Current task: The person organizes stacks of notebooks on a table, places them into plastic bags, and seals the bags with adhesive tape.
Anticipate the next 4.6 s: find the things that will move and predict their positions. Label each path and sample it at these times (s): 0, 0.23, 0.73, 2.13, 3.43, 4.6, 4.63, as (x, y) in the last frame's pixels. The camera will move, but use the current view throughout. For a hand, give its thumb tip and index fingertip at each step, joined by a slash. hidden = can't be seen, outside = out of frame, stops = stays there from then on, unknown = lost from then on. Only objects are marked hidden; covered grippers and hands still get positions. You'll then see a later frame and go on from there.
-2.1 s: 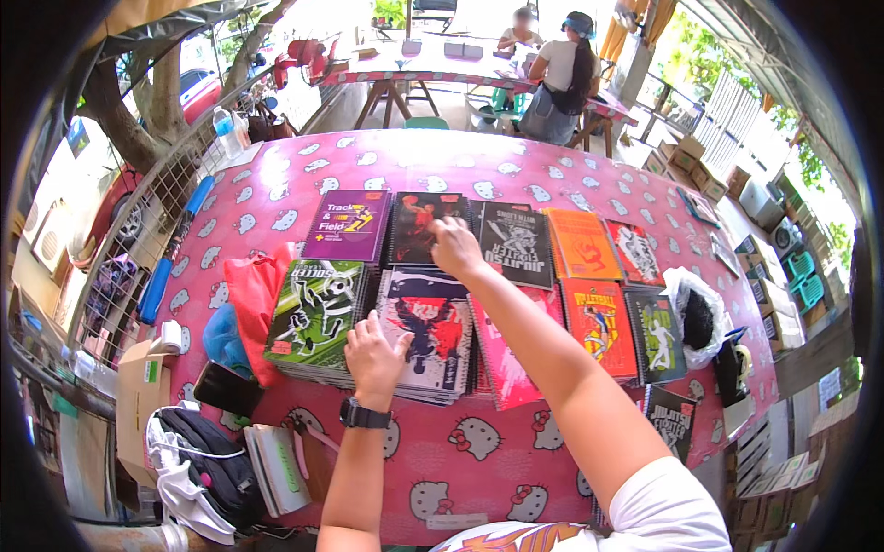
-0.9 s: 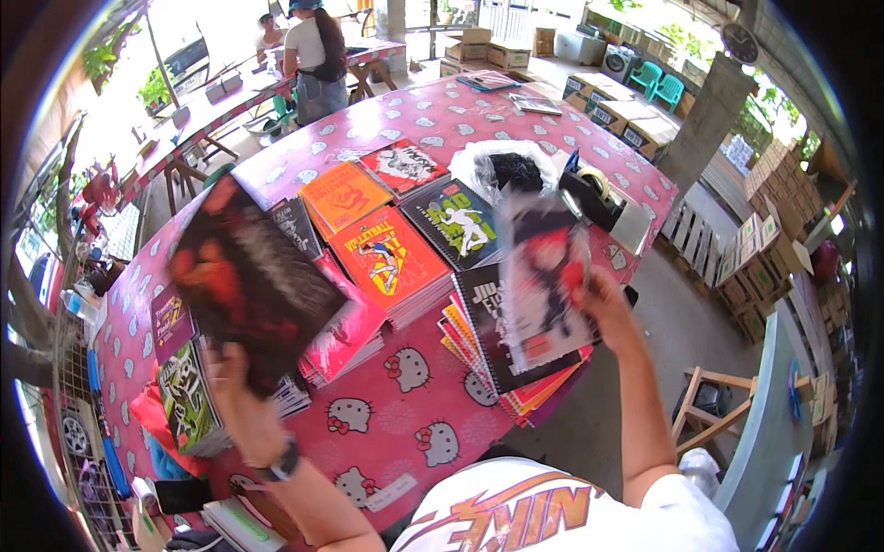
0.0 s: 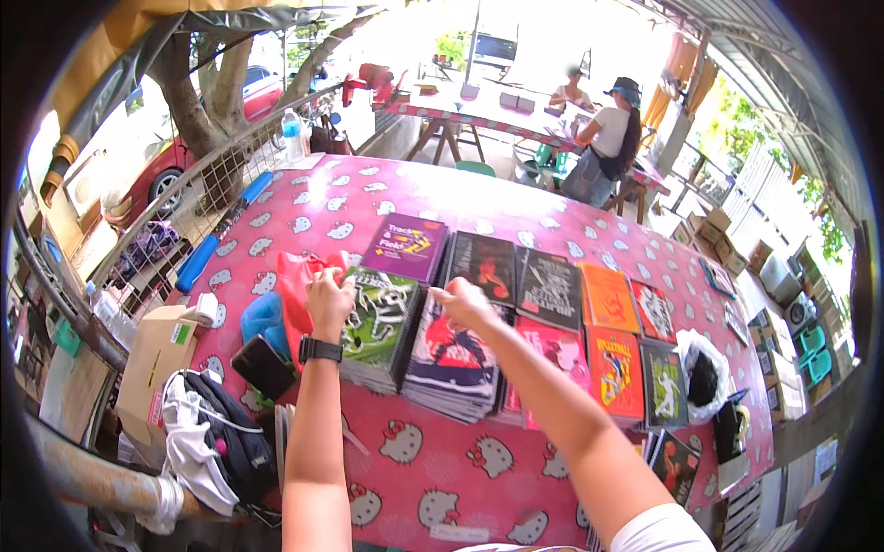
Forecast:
green soccer notebook: (376, 315) (372, 320) (700, 373) (638, 538) hidden hidden hidden
purple Track & Field notebook: (405, 246) (403, 248) (386, 208) (664, 483) stops
black tape dispenser: (729, 431) (729, 431) (729, 431) (729, 431) (755, 382) (764, 397) (764, 397)
white plastic bag with black contents: (702, 377) (702, 377) (702, 377) (702, 377) (711, 314) (734, 333) (734, 333)
stack of clear plastic sheets: (733, 471) (733, 471) hidden (735, 449) (708, 430) (695, 542) (697, 535)
left hand: (353, 278)/(340, 268) (375, 244)/(356, 240) (338, 246)/(334, 224) (627, 492)/(607, 458) (682, 341)/(680, 313) (668, 534)/(667, 524) (665, 533)/(666, 523)
right hand: (430, 296)/(450, 294) (368, 319)/(413, 279) (737, 370)/(732, 346) (716, 460)/(732, 456) (750, 405)/(760, 404) (725, 509)/(722, 509) (732, 506)/(728, 505)

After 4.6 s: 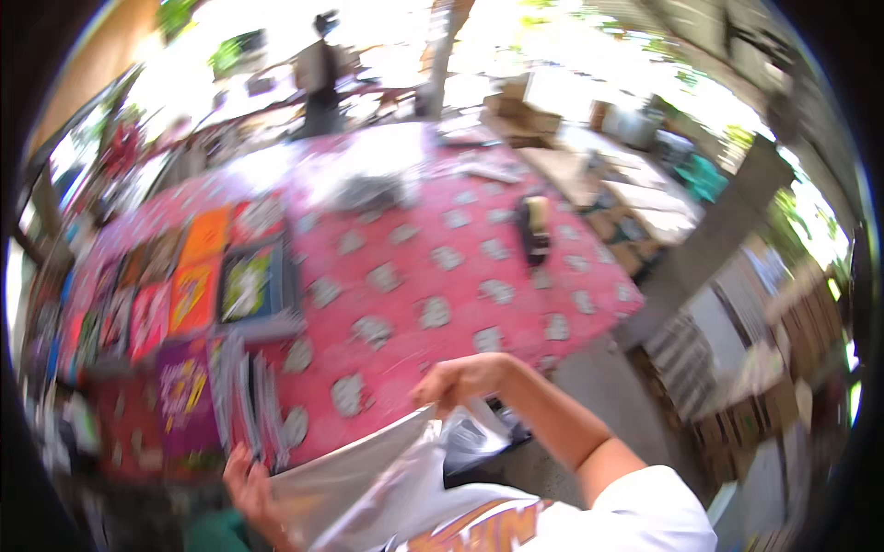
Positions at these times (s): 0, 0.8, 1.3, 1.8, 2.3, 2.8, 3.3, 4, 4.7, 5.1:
black tape dispenser: (533, 229) (533, 229) (533, 229) (533, 229) (533, 229) (533, 229) (492, 205) (472, 213) stops
stack of clear plastic sheets: (373, 476) (434, 364) (411, 349) (404, 350) (405, 339) stops
left hand: (255, 468)/(242, 454) (385, 395)/(385, 381) (369, 364)/(365, 366) (381, 348)/(383, 351) (305, 344)/(285, 325) (424, 356)/(408, 329) (429, 363)/(409, 332) (422, 355)/(408, 330) (176, 423)/(180, 433) (174, 424)/(175, 429)
right hand: (446, 422)/(428, 423) (465, 320)/(462, 312) (429, 364)/(440, 335) (399, 359)/(401, 345) (481, 296)/(477, 289) (527, 266)/(545, 255) (486, 245)/(507, 229) (470, 242)/(488, 222) (238, 420)/(244, 400) (223, 390)/(227, 397)

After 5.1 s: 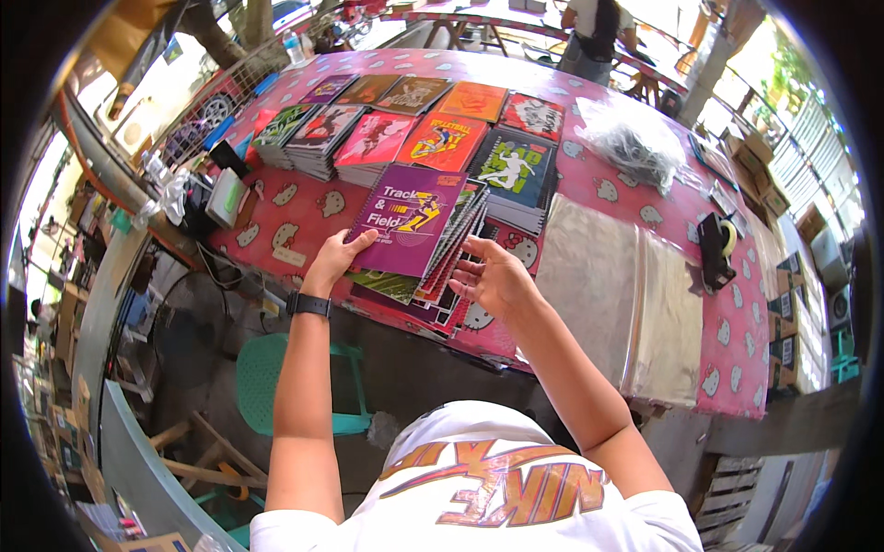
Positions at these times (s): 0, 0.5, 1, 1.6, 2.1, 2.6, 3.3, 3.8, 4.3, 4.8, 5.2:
bundle of assorted spiral notebooks: (418, 232) (407, 240) (411, 241) (422, 172) (642, 279) (646, 325) (619, 337) (622, 294) (617, 284) stops
clear plastic wrapping sheet: hidden hidden hidden hidden hidden hidden hidden (611, 303) (649, 312) (678, 309) (652, 299)
left hand: (374, 232)/(359, 237) (360, 233)/(357, 242) (350, 234)/(361, 240) (344, 190)/(366, 182) (604, 309)/(601, 252) (623, 344)/(612, 286) (592, 353)/(592, 321) (622, 281)/(598, 291) (615, 263)/(593, 272) (659, 259)/(643, 253) (641, 222)/(630, 198)
right hand: (471, 236)/(461, 244) (456, 275)/(459, 265) (465, 292)/(474, 254) (453, 212)/(474, 158) (661, 309)/(688, 268) (657, 350)/(678, 312) (640, 357)/(656, 322) (682, 321)/(687, 327) (672, 307)/(670, 307) (672, 319)/(676, 319) (637, 342)/(641, 334)

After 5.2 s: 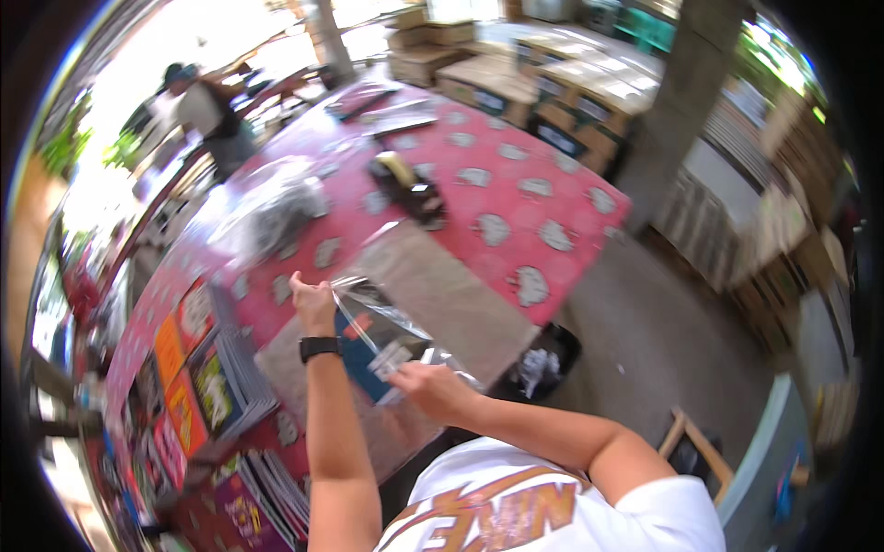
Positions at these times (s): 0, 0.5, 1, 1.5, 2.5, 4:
bundle of assorted spiral notebooks: (376, 345) (391, 331) (386, 335) (387, 337) (382, 343) (382, 343)
clear plastic wrapping sheet: (387, 338) (390, 344) (384, 350) (384, 350) (372, 363) (357, 359)
left hand: (324, 282)/(301, 275) (401, 341)/(337, 353) (354, 353)/(344, 354) (351, 361)/(349, 353) (318, 400)/(306, 396) (285, 414)/(279, 404)
right hand: (408, 393)/(402, 386) (420, 298)/(423, 292) (396, 328)/(405, 310) (389, 349)/(405, 293) unknown

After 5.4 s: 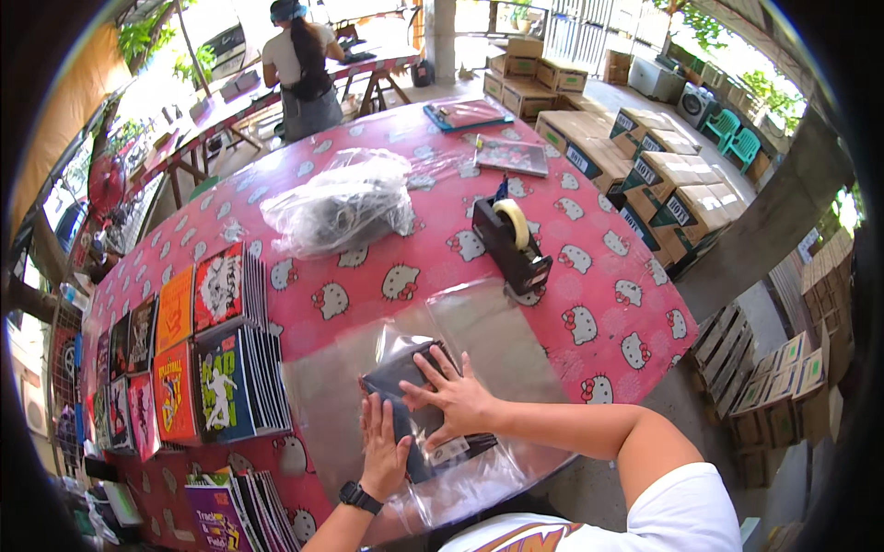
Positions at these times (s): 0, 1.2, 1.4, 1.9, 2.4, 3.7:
bundle of assorted spiral notebooks: (428, 410) (428, 410) (428, 410) (428, 410) (430, 404) (433, 479)
clear plastic wrapping sheet: (425, 414) hidden hidden (427, 416) (436, 410) (430, 465)
strip of clear tape: hidden (541, 251) (546, 266) (445, 366) hidden hidden
right hand: (434, 445)/(403, 383) (543, 245)/(540, 247) (552, 264)/(548, 270) (448, 364)/(454, 374) (484, 407)/(487, 386) (495, 422)/(469, 358)

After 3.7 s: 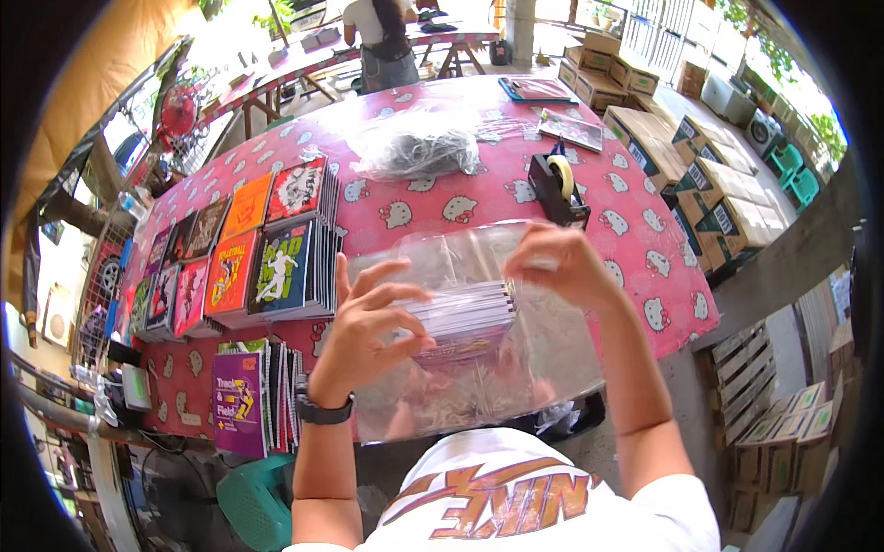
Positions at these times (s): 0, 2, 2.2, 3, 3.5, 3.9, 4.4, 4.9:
bundle of assorted spiral notebooks: (459, 324) (450, 313) (454, 312) (450, 313) (455, 319) (459, 318) (455, 332) (443, 334)
strip of clear tape: hidden hidden (581, 205) (502, 224) hidden hidden hidden hidden
left hand: (428, 343)/(414, 295) (437, 383)/(448, 326) (435, 382)/(449, 326) (429, 382)/(452, 323) (428, 362)/(441, 310) (450, 338)/(426, 277) (439, 339)/(429, 286) (427, 321)/(423, 298)
right hand: (519, 294)/(505, 234) (522, 231)/(513, 238) (577, 201)/(576, 204) (514, 228)/(520, 237) (521, 318)/(527, 285) (484, 239)/(484, 261) (484, 338)/(462, 286) (480, 329)/(464, 300)

